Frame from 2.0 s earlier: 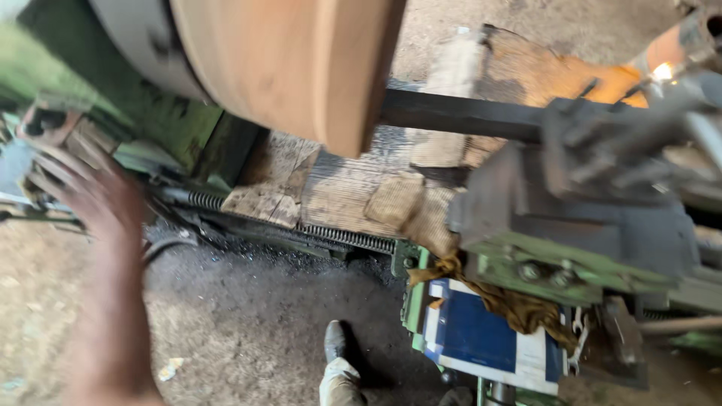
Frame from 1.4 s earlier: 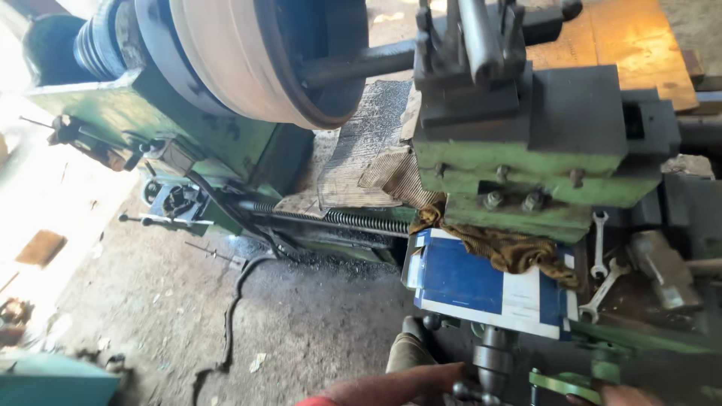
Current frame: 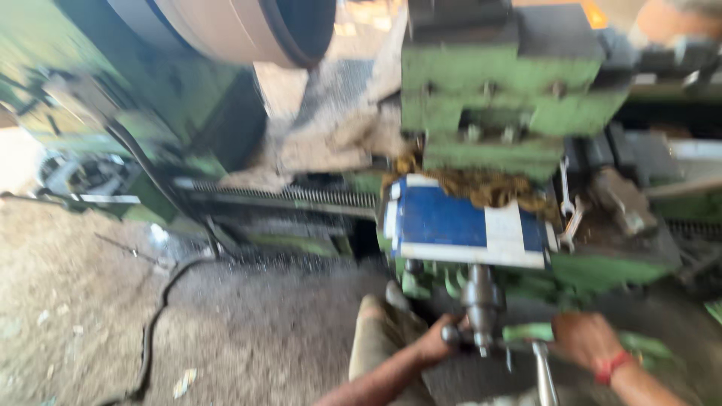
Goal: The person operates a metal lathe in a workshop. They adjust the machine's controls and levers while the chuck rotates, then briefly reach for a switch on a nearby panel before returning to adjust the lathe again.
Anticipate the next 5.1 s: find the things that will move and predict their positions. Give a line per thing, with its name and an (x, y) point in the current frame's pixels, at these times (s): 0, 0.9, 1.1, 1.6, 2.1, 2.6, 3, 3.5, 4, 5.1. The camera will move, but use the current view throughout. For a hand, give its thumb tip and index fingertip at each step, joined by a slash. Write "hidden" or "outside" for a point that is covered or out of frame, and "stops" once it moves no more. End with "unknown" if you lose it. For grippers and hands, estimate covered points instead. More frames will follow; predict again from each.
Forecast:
green carriage handwheel: (581, 338) (561, 317) (559, 317) (558, 321) (557, 324) (568, 341) (567, 344) (576, 342) (577, 347) (573, 360)
left hand: (474, 319)/(477, 324) (489, 306)/(489, 306) (488, 305)/(489, 306) (491, 310)/(492, 312) (481, 306)/(483, 310) (476, 321)/(481, 313) (480, 320)/(488, 332) (493, 292)/(505, 322) (492, 284)/(511, 304) (510, 363)/(517, 346)
right hand: (537, 339)/(556, 327) (507, 319)/(516, 310) (504, 318)/(512, 312) (502, 317)/(513, 315) (502, 310)/(514, 309) (527, 348)/(541, 328) (559, 349)/(588, 329) (566, 350)/(588, 325) (515, 341)/(545, 327) (550, 367)/(584, 347)

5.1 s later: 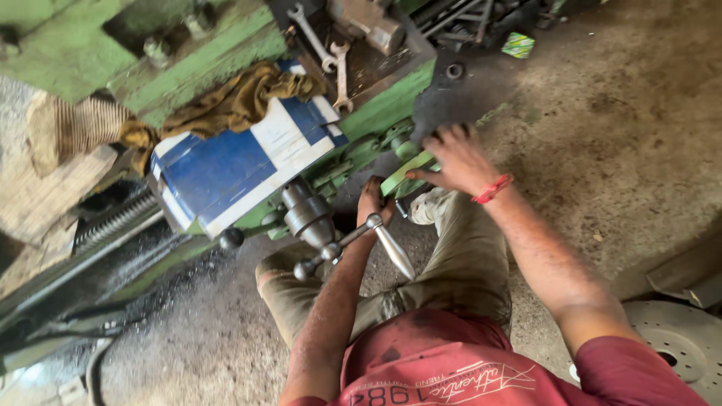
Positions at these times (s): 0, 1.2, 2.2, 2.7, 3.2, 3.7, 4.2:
green carriage handwheel: (426, 159) (424, 189) (434, 195) (436, 197) (430, 206) (431, 204) (427, 201)
left hand: (392, 198)/(388, 181) (396, 217)/(391, 199) (428, 216)/(412, 198) (427, 221)/(411, 201) (414, 226)/(403, 209) (407, 227)/(395, 209) (404, 223)/(393, 207)
right hand: (411, 179)/(426, 143) (409, 210)/(426, 170) (425, 208)/(441, 171) (421, 212)/(437, 176) (408, 229)/(426, 192) stops

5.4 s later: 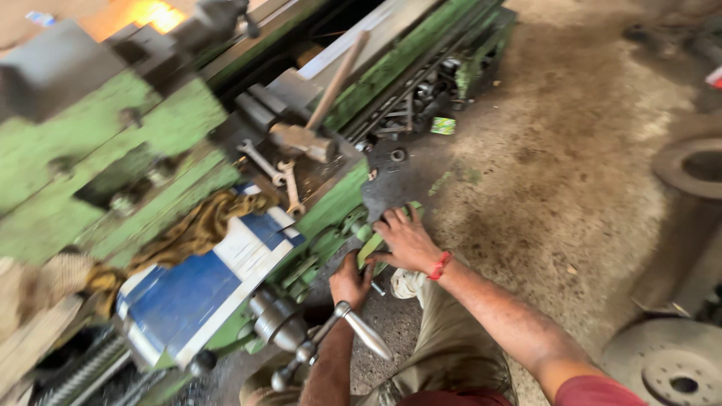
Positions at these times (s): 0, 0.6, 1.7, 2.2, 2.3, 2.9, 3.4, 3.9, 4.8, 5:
green carriage handwheel: (387, 233) (391, 227) (389, 223) stops
left hand: (372, 262)/(358, 249) (379, 256)/(362, 243) (379, 252)/(362, 240) stops
right hand: (369, 263)/(377, 224) (375, 256)/(380, 219) (378, 247)/(385, 213) (378, 248)/(385, 214) (378, 247)/(385, 214) (378, 246)/(387, 213) (376, 247)/(385, 213) stops

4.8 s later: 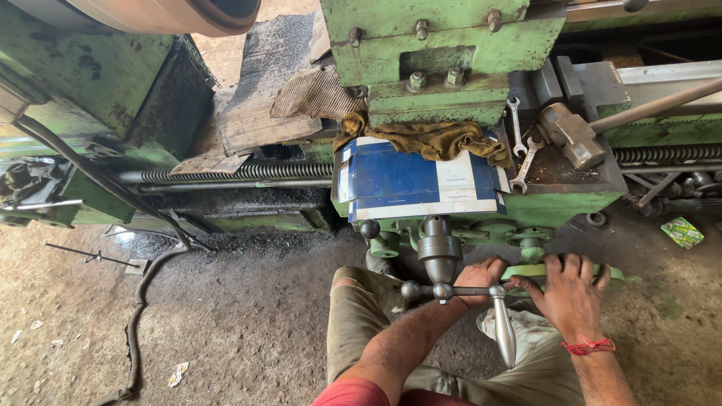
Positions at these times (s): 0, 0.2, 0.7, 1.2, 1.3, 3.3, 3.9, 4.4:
green carriage handwheel: (557, 273) (557, 273) (556, 272) (556, 271) (556, 271) hidden (538, 275) (542, 280)
left hand: (520, 283)/(507, 264) (519, 284)/(506, 264) (517, 283)/(504, 263) (518, 282)/(505, 261) (517, 282)/(506, 260) (521, 264)/(517, 239) (512, 290)/(493, 268) (505, 287)/(508, 268)
right hand: (515, 282)/(549, 263) (515, 281)/(549, 263) (513, 282)/(547, 263) (511, 280)/(546, 262) (511, 279)/(545, 261) (496, 253)/(511, 229) (520, 283)/(553, 255) (499, 289)/(537, 259)

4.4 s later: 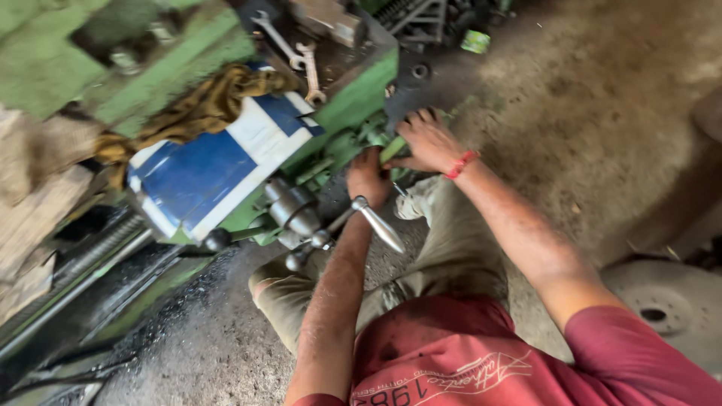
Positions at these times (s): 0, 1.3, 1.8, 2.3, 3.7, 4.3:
left hand: (390, 165)/(381, 149) (384, 170)/(374, 157) stops

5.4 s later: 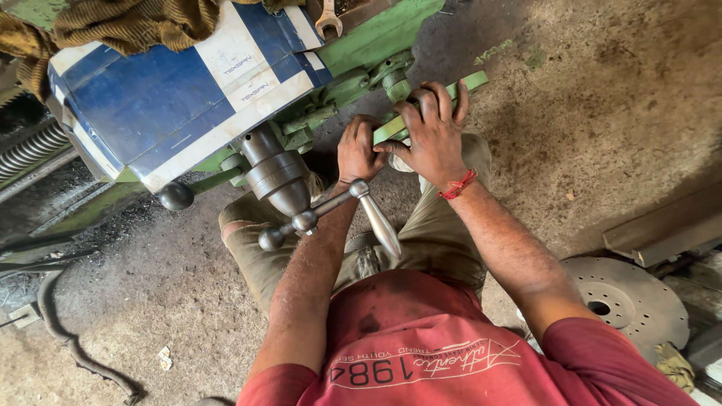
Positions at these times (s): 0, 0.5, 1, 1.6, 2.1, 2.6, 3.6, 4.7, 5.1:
left hand: (385, 144)/(375, 126) (385, 142)/(375, 126) (389, 141)/(374, 123) (392, 138)/(379, 121) (412, 132)/(403, 110) (409, 134)/(398, 118) (402, 148)/(390, 129) (400, 151)/(386, 133) (397, 150)/(385, 138)
right hand: (374, 151)/(401, 106) (373, 148)/(399, 104) (382, 146)/(405, 103) (406, 131)/(428, 89) (407, 130)/(426, 93) (405, 133)/(425, 94) (382, 123)/(414, 126) (381, 161)/(404, 133) (381, 166)/(404, 134)

